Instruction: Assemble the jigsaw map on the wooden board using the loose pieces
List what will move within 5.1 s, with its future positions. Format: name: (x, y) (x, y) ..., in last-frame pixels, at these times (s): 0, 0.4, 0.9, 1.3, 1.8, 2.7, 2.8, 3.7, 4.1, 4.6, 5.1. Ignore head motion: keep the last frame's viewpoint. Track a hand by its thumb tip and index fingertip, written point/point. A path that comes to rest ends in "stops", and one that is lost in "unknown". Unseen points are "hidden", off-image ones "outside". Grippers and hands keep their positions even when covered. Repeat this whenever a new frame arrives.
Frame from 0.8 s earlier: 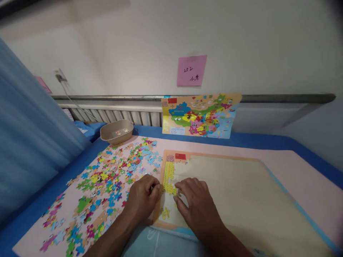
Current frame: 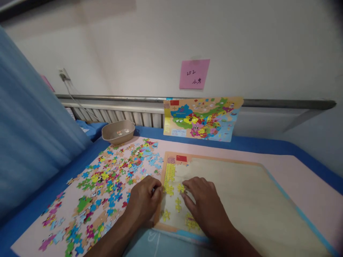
yellow jigsaw piece: (181, 188) (181, 189) (179, 189) (176, 191) (172, 194) (178, 191) (178, 181) (171, 183) stops
left hand: (158, 188)/(161, 192) (156, 188)/(159, 192) (156, 190)/(159, 194) (160, 193)/(165, 195) (164, 194)/(168, 197) (161, 191)/(165, 194) (158, 189)/(162, 192) (158, 191)/(162, 194) (158, 191)/(161, 194) (161, 192)/(165, 194) (164, 193)/(169, 194)
right hand: (184, 192)/(181, 188) (185, 193)/(182, 189) (184, 194)/(180, 189) (181, 196)/(177, 191) (177, 200)/(173, 195) (183, 194)/(180, 190) (183, 186)/(180, 182) (176, 186)/(175, 185) (176, 185)/(175, 185) (178, 185)/(176, 184) (179, 185)/(177, 184)

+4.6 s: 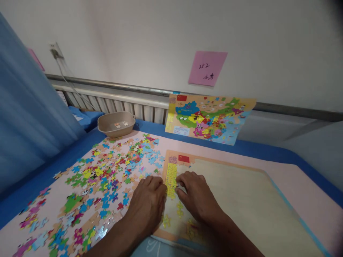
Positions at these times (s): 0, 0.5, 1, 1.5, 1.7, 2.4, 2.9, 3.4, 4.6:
left hand: (162, 194)/(166, 197) (165, 197)/(170, 197) (166, 201)/(174, 189) (167, 200)/(174, 188) (167, 200)/(174, 187) (164, 190)/(169, 185) (164, 194)/(172, 192) (164, 193)/(170, 192) (158, 182)/(163, 184)

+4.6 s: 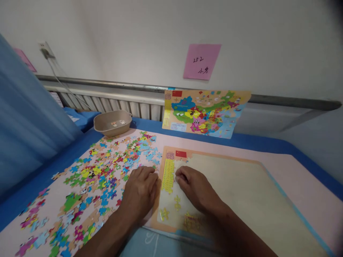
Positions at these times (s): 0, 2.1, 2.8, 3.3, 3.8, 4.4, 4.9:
left hand: (155, 178)/(160, 179) (204, 212)/(202, 206) outside/(205, 251) (162, 208)/(159, 213) (150, 215)/(151, 218) (156, 216)/(155, 218) (154, 216)/(155, 216)

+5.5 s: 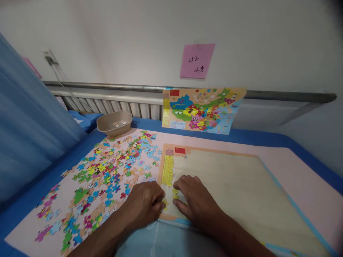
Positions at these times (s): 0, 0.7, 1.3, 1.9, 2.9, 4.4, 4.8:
narrow yellow jigsaw piece: (176, 193) (175, 193) (176, 193) (170, 194) (177, 191) (168, 197) (166, 196)
left hand: (158, 203)/(156, 204) (159, 208)/(157, 209) (155, 202)/(152, 206) (167, 199)/(168, 201) (153, 206)/(158, 207) (160, 195)/(163, 195) (161, 194)/(161, 195)
right hand: (176, 201)/(175, 192) (177, 200)/(175, 192) (180, 192)/(178, 191) (171, 192)/(172, 187) (184, 186)/(182, 188) (172, 194)/(169, 194) (170, 196)/(171, 195)

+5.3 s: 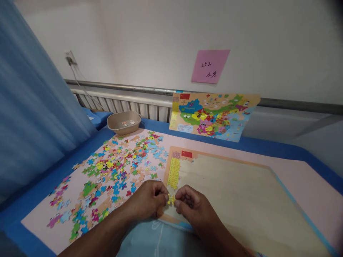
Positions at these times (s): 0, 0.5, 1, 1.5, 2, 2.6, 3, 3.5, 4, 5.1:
narrow yellow jigsaw piece: (171, 201) (170, 198) (171, 199) (172, 199) (172, 198) (173, 198) (175, 197) (170, 189) (184, 194) (184, 194)
left hand: (169, 197)/(167, 199) (169, 193)/(163, 197) (173, 195)/(165, 197) (174, 194)/(168, 200) (174, 193)/(167, 198) (172, 194)/(167, 196) (172, 203)/(168, 206) (165, 193)/(161, 197) (163, 209)/(160, 215) (164, 209)/(163, 213)
right hand: (176, 199)/(177, 200) (180, 196)/(179, 199) (177, 201)/(176, 203) (177, 200)/(176, 202) (177, 201)/(174, 198) (175, 203)/(174, 195) (179, 194)/(179, 193) (183, 190)/(182, 184) (203, 201)/(203, 202) (206, 221)/(200, 214)

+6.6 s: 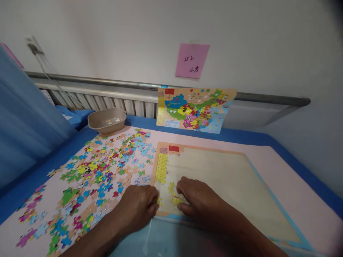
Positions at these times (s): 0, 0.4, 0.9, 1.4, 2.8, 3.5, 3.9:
narrow yellow jigsaw piece: (171, 187) (171, 187) (171, 187) (171, 187) hidden (164, 193) (155, 187)
left hand: (152, 203)/(150, 206) (154, 205)/(150, 207) (152, 203)/(149, 206) (152, 204)/(150, 207) (168, 206)/(167, 205) (156, 198)/(158, 196) (147, 193)/(146, 193)

